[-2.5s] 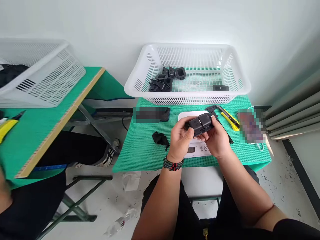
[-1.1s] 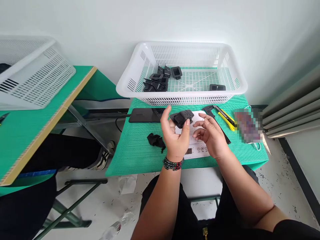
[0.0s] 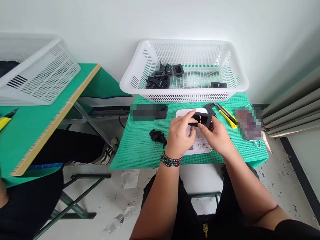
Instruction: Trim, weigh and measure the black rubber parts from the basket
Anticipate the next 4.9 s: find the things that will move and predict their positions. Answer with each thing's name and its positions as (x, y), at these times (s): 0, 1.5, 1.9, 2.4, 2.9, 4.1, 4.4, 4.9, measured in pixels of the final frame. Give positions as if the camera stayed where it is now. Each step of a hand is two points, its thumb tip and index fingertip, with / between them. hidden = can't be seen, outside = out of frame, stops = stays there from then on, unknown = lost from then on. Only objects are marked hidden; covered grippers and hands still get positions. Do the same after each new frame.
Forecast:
black rubber part: (201, 120) (201, 125) (201, 125) (200, 123) (201, 130) (199, 128) (199, 129) (201, 125)
yellow and black utility knife: (226, 116) (226, 116) (226, 116) (226, 116) (226, 116) (228, 121) (228, 122) (231, 124)
left hand: (191, 126)/(197, 110) (179, 131)/(183, 126) (197, 137)/(197, 125) (204, 138)/(200, 120) (196, 135)/(197, 122) (209, 137)/(205, 130) (213, 135)/(206, 133) (201, 135)/(203, 132)
right hand: (198, 124)/(200, 119) (222, 138)/(225, 133) (223, 138)/(226, 132) (221, 140)/(225, 130) (225, 133)/(232, 117) (229, 133)/(233, 122) (228, 135)/(232, 124) (229, 138)/(229, 136)

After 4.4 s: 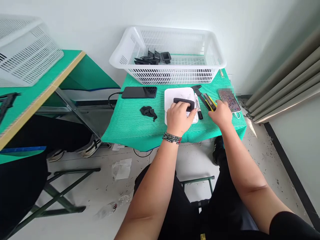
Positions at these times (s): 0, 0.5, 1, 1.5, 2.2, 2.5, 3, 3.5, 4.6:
yellow and black utility knife: (211, 102) (212, 99) (195, 106) (192, 107) (191, 106) (190, 106) (195, 101) (202, 98) (197, 101)
left hand: (196, 109)/(191, 109) (186, 110)/(188, 108) (180, 109)/(180, 106) (172, 106)/(175, 103) (172, 105)/(175, 103) (173, 104)/(176, 103) (174, 104)/(176, 102) (173, 105)/(177, 102) (176, 102)/(179, 101)
right hand: (211, 112)/(215, 103) (211, 111)/(211, 110) (198, 115)/(203, 114) (193, 117)/(195, 113) unknown

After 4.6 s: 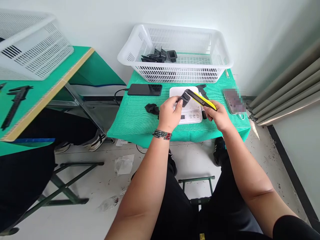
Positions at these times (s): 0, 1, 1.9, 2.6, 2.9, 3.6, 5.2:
left hand: (181, 101)/(184, 100) (180, 101)/(183, 101) (180, 102)/(183, 101) (181, 104)/(183, 102) (188, 102)/(183, 108) (185, 105)/(184, 104) (179, 103)/(182, 102)
right hand: (201, 106)/(204, 107) (205, 101)/(206, 103) (205, 101)/(206, 103) (205, 99)/(205, 101) (204, 99)/(205, 103) (200, 103)/(206, 109) (202, 103)/(204, 104)

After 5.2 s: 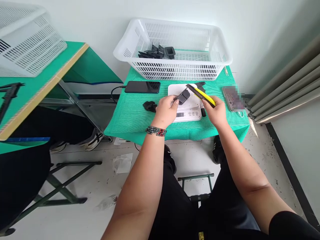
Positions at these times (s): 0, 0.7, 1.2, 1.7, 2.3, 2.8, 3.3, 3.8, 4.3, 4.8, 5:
black rubber part: (183, 97) (183, 98) (182, 98) (182, 98) (183, 99) (183, 98) (174, 92) (180, 96) stops
yellow and black utility knife: (202, 95) (203, 95) (202, 96) (201, 96) (207, 93) (209, 92) (207, 92) (201, 96) (200, 97) (203, 94) (199, 95)
left hand: (178, 101)/(181, 100) (180, 105)/(181, 100) (181, 105)/(182, 102) (182, 105)/(182, 101) (183, 103)/(182, 104) (181, 101)/(181, 102) (176, 95)/(171, 89) (181, 96)/(177, 98) (180, 97)/(179, 100) stops
right hand: (201, 100)/(203, 102) (203, 100)/(203, 101) (201, 101)/(203, 102) (200, 100)/(202, 102) (207, 97)/(208, 100) (209, 94)/(210, 101) (207, 95)/(209, 101) (202, 99)/(205, 103) (201, 101)/(203, 103) (202, 97)/(204, 100) (199, 99)/(203, 101)

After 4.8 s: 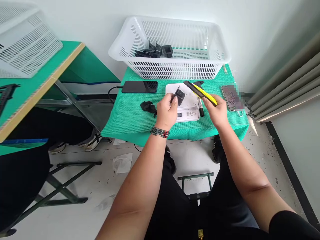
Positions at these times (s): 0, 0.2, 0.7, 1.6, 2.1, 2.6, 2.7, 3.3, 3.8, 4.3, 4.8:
yellow and black utility knife: (201, 93) (198, 95) (199, 93) (197, 95) (195, 99) (203, 94) (204, 91) (203, 96) (203, 95) stops

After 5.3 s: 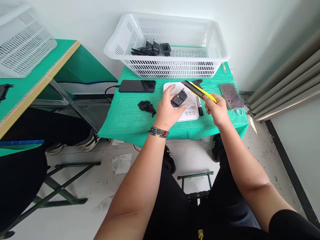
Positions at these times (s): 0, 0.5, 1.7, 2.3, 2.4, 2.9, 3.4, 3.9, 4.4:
yellow and black utility knife: (200, 91) (192, 99) (195, 97) (198, 93) (199, 92) (198, 91) (196, 91) (200, 90) (194, 99)
left hand: (186, 105)/(176, 86) (182, 103)/(164, 76) unknown
right hand: (201, 93)/(206, 101) (195, 102)/(199, 106) (197, 99)/(201, 104) (199, 96)/(205, 101) (200, 95)/(205, 101) (199, 94)/(204, 99) (200, 92)/(204, 97) (200, 91)/(205, 98) (192, 102)/(203, 107)

